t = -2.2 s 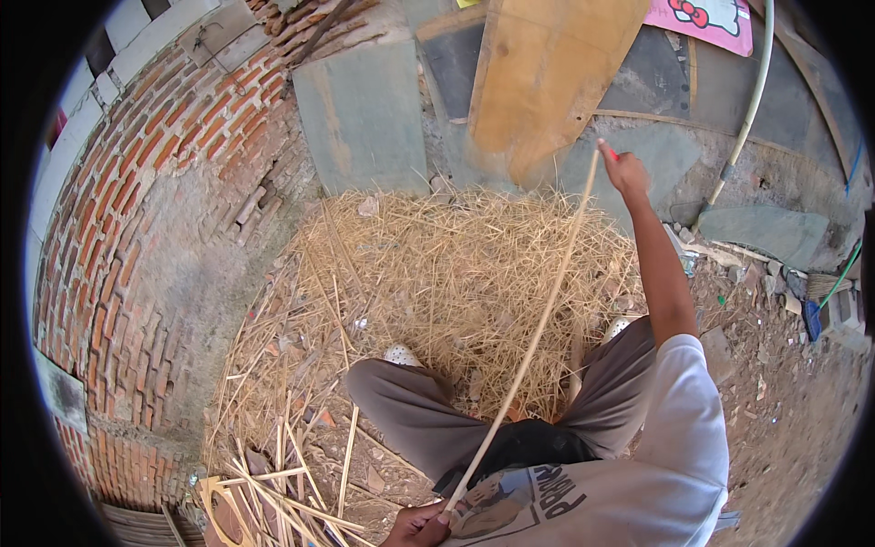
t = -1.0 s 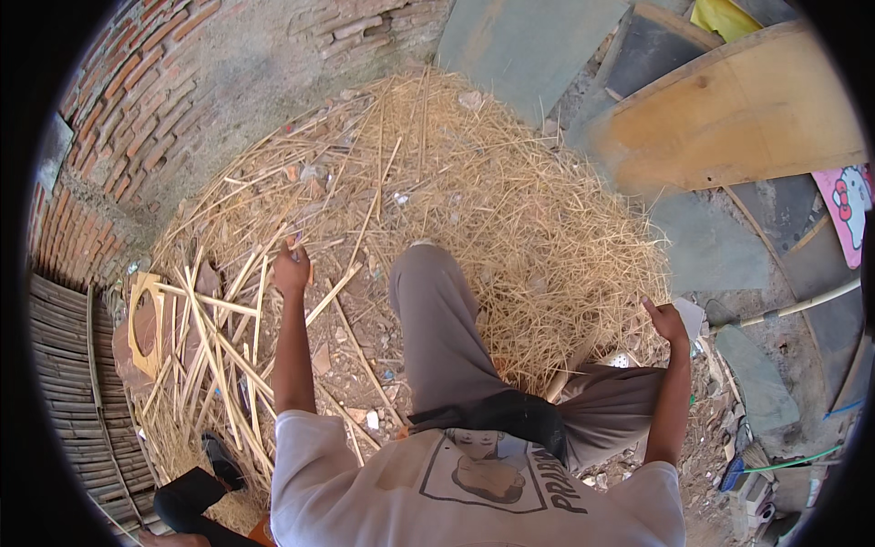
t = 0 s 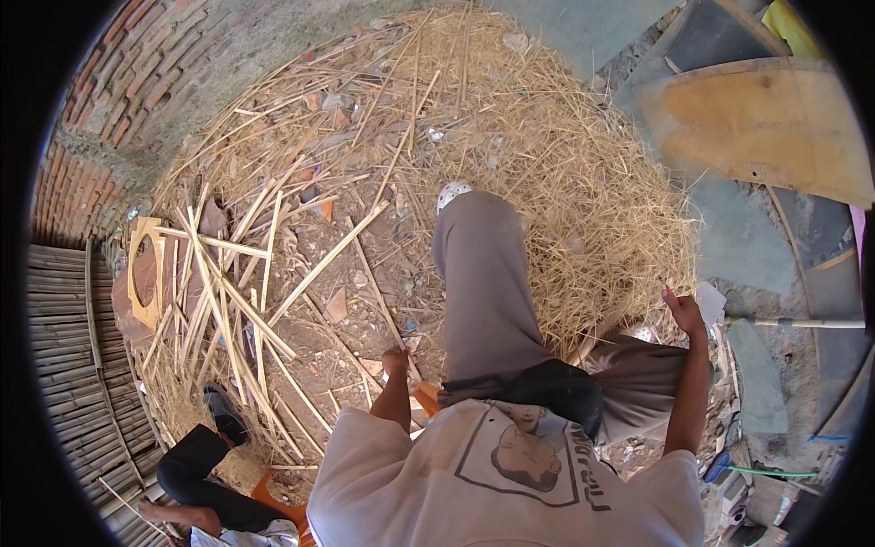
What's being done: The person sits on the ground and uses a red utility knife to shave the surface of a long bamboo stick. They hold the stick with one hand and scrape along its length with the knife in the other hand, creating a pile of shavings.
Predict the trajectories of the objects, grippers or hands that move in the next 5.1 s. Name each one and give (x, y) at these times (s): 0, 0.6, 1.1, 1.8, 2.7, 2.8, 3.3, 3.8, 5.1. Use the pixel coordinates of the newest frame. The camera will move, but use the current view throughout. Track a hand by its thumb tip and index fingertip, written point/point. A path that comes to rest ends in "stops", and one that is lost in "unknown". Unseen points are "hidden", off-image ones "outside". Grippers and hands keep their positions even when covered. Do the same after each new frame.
red utility knife: (667, 293) (670, 297) (667, 301) (668, 298) (561, 404) (551, 411) (510, 441) (510, 441) hidden
flat wide bamboo strip: (357, 362) (357, 362) (357, 362) (367, 356) (514, 166) (553, 182) (593, 241) (562, 211) (556, 173)
long steel machete: hidden hidden hidden hidden (572, 461) (572, 461) (572, 461) (555, 465) (758, 389)
left hand: (411, 349)/(401, 352) (411, 357)/(405, 355) (376, 369)/(366, 372) (381, 368)/(371, 370) (501, 193)/(501, 180) (529, 213)/(527, 196) (597, 255)/(597, 248) (580, 238)/(575, 225) (562, 182)/(560, 171)
right hand: (664, 292)/(676, 315) (662, 299)/(674, 313) (658, 302)/(669, 316) (662, 301)/(675, 317) (591, 419)/(596, 419) (548, 422)/(553, 423) (531, 442)/(531, 457) (517, 439)/(514, 448) (714, 405)/(713, 405)

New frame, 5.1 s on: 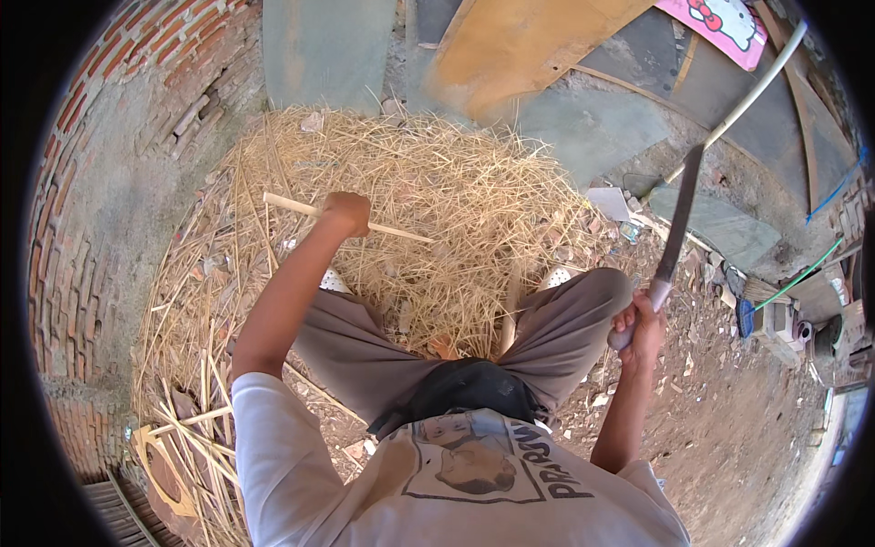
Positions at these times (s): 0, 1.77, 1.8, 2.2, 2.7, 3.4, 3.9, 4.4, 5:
flat wide bamboo strip: (350, 222) (355, 205) (354, 205) (355, 200) (374, 204) (357, 276) (355, 280) (364, 184) (365, 189)
long steel machete: (674, 243) (449, 269) (448, 267) (460, 193) (459, 270) (457, 276) (453, 271) (442, 268) (449, 272)
left hand: (355, 226)/(351, 218) (380, 208)/(379, 211) (380, 208)/(379, 211) (383, 207)/(381, 209) (395, 209)/(394, 210) (391, 277)/(391, 291) (341, 271)/(352, 272) (385, 194)/(389, 195) (391, 186)/(396, 191)
right hand: (634, 295)/(636, 296) (454, 316)/(459, 322) (454, 314)/(459, 320) (453, 269)/(458, 275) (464, 316)/(469, 316) (457, 318)/(463, 320) stops

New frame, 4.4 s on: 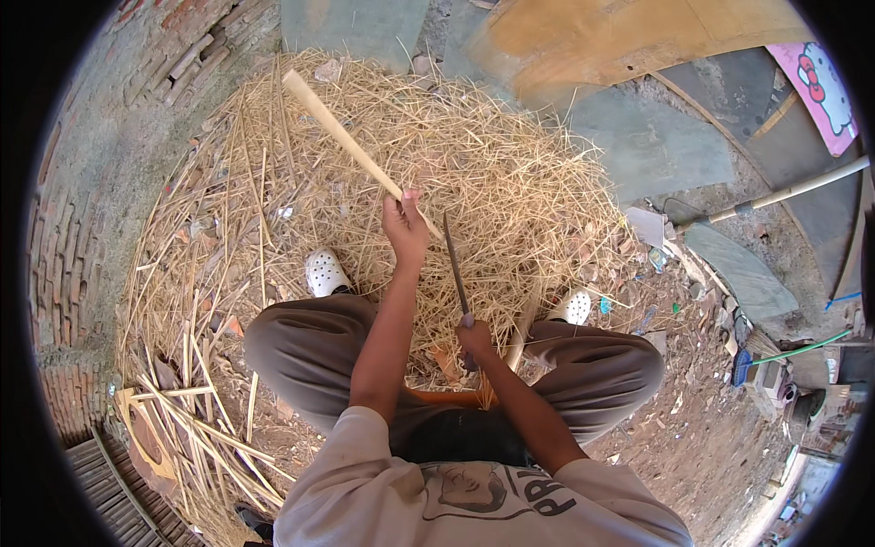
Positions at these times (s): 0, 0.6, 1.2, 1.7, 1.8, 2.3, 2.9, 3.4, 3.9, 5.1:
flat wide bamboo strip: (379, 174) (379, 187) (359, 178) (358, 170) (355, 179) (369, 173) (380, 165) (373, 183) (378, 177) (390, 180)
long steel machete: (458, 280) (463, 283) (477, 232) (467, 271) (471, 239) (473, 282) (461, 249) (479, 227) (482, 234) (475, 235)
left hand: (405, 192)/(408, 192) (414, 189)/(420, 194) (311, 175)/(356, 177) (310, 155)/(350, 173) (310, 157)/(347, 177) (334, 149)/(369, 176) (356, 154)/(392, 176) (346, 170)/(382, 192) (358, 166)/(395, 188) (369, 167)/(395, 195)
right hand: (459, 327)/(462, 334) (464, 327)/(468, 332) (464, 303)/(469, 303) (468, 320)/(474, 320) (470, 303)/(474, 304) (471, 331)/(479, 332) (464, 308)/(468, 309) (473, 297)/(478, 297) (463, 306)/(469, 302) (467, 302)/(471, 301)

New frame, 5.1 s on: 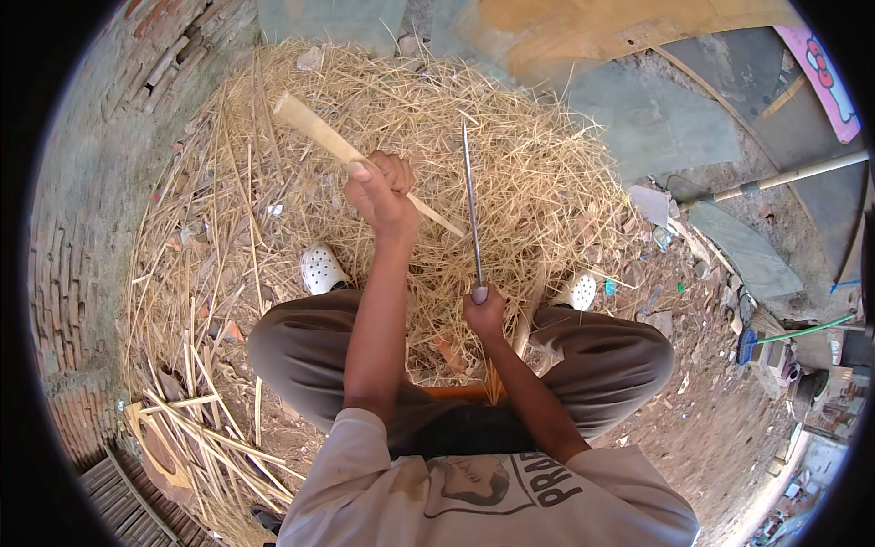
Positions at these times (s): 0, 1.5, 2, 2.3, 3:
flat wide bamboo strip: (376, 175) (368, 173) (346, 163) stops
long steel machete: (473, 222) (461, 223) (435, 230) (435, 216) (437, 235)
left hand: (350, 165)/(383, 191) (330, 170)/(374, 181) (324, 161)/(370, 177) (320, 161)/(371, 177) (307, 163)/(361, 180)
right hand: (468, 292)/(473, 291) (456, 292)/(459, 293) (447, 300)/(451, 295) (448, 299)/(452, 292) (447, 303)/(452, 300)

